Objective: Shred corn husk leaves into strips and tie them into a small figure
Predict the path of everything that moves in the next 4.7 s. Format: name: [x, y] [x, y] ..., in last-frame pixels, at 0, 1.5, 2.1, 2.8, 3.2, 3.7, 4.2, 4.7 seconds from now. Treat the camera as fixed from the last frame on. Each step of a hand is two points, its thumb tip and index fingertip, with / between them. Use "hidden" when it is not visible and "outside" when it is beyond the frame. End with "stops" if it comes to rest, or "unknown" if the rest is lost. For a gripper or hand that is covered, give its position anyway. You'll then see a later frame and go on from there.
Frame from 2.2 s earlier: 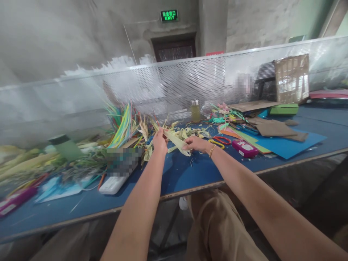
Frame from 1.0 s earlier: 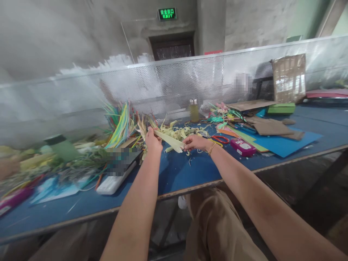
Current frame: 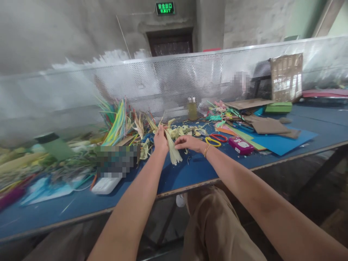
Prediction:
pale yellow corn husk leaves: [173, 149] [182, 136] [184, 137] [184, 138] [185, 138] [185, 139] [176, 138] [170, 133]
left hand: [161, 125]/[168, 129] [182, 134]/[178, 135] [183, 137]/[180, 134] [183, 138]/[179, 135] [182, 138]/[178, 135] [184, 137]/[182, 135] [171, 128]/[169, 131] [165, 127]/[163, 130]
right hand: [175, 149]/[175, 146] [181, 133]/[185, 134] [181, 134]/[184, 134] [181, 136]/[183, 137] [182, 137]/[184, 137] [180, 139]/[184, 140] [177, 145]/[181, 146] [177, 144]/[177, 149]

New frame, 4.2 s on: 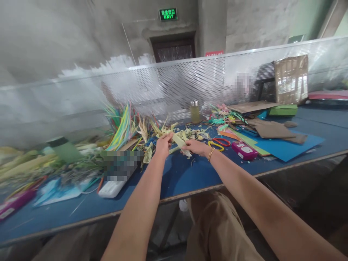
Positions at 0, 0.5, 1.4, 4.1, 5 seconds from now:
pale yellow corn husk leaves: [179, 142] [173, 137] [188, 138] [185, 134] [173, 136]
narrow corn husk strip: [173, 150] [173, 150] [168, 143] hidden hidden
left hand: [175, 132]/[172, 136] [168, 131]/[167, 134] [157, 133]/[159, 133] [168, 177]/[171, 174] [177, 141]/[176, 141]
right hand: [180, 149]/[184, 150] [180, 149]/[180, 153] [177, 151]/[178, 158] [191, 139]/[190, 144] [188, 139]/[187, 140]

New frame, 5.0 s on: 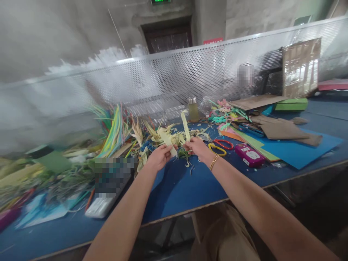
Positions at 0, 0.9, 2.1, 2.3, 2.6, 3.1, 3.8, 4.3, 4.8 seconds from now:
pale yellow corn husk leaves: [169, 141] [172, 138] [173, 143] [163, 142] [154, 140] [158, 139] [166, 141] [167, 141] [171, 137]
left hand: [174, 147]/[173, 146] [177, 148]/[174, 146] [171, 142]/[176, 144] [172, 143]/[176, 143] [163, 142]/[164, 142] [170, 143]/[171, 142] [178, 145]/[176, 144] [175, 144]/[174, 144] unknown
right hand: [186, 143]/[185, 144] [176, 151]/[181, 153] [174, 154]/[179, 155] [177, 150]/[178, 151] [193, 147]/[197, 145] [196, 148]/[197, 148] [178, 149]/[180, 148] [178, 149]/[183, 151] [180, 147]/[184, 149]

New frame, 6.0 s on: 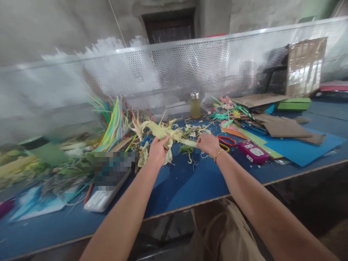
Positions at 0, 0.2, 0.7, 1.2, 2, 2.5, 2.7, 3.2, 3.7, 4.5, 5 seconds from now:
pale yellow corn husk leaves: [160, 135] [163, 135] [168, 136] [171, 136] [174, 136] [174, 139] [176, 143] [189, 122] [188, 125] [174, 135] [175, 138]
left hand: [171, 138]/[167, 136] [172, 139]/[169, 137] [176, 138]/[169, 144] [173, 138]/[170, 139] [176, 140]/[176, 136] [177, 140]/[181, 136] [177, 139]/[182, 137] [164, 134]/[164, 132] unknown
right hand: [198, 145]/[199, 144] [192, 136]/[194, 138] [182, 145]/[184, 142] [183, 143]/[183, 142] [181, 141]/[183, 142] [180, 146]/[182, 148] [181, 146]/[182, 148] [186, 136]/[190, 138] [188, 135]/[190, 137] [178, 145]/[182, 146] [177, 149]/[182, 147]

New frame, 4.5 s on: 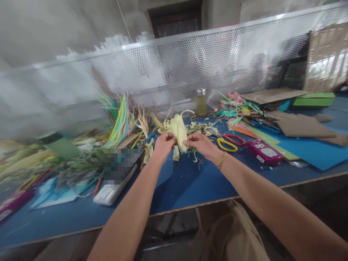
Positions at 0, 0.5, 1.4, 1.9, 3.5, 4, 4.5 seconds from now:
pale yellow corn husk leaves: [179, 133] [180, 135] [176, 135] [176, 132] [174, 144] [172, 144] [175, 145]
scissors with red and yellow handles: [228, 142] [228, 142] [228, 142] [228, 142] hidden [202, 141] [203, 145]
left hand: [179, 138]/[175, 140] [181, 138]/[178, 138] [185, 136]/[189, 138] [176, 132]/[165, 119] [178, 134]/[180, 135] [174, 132]/[174, 135] [180, 136]/[181, 140]
right hand: [183, 142]/[188, 143] [183, 147]/[187, 145] [185, 146]/[187, 145] [192, 139]/[193, 140] unknown

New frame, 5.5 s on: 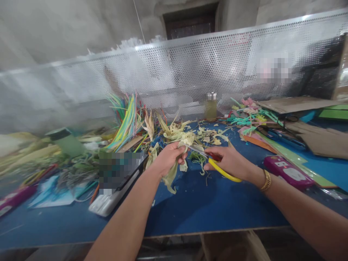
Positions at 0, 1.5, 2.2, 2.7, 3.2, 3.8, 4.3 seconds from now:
pale yellow corn husk leaves: [177, 156] [176, 151] [177, 144] [178, 146] [195, 134] [189, 147] [194, 149]
scissors with red and yellow handles: [214, 160] [239, 153] [244, 154] stops
left hand: [189, 148]/[186, 153] [178, 138]/[180, 138] [173, 137]/[174, 135] [143, 131]/[145, 128] [169, 135]/[171, 133] [192, 157]/[190, 161] [201, 149]/[202, 152]
right hand: [205, 168]/[203, 155] [239, 148]/[242, 144] [176, 157]/[179, 160] [190, 152]/[193, 163] [208, 136]/[210, 143] [216, 124]/[216, 126] [193, 135]/[191, 142]

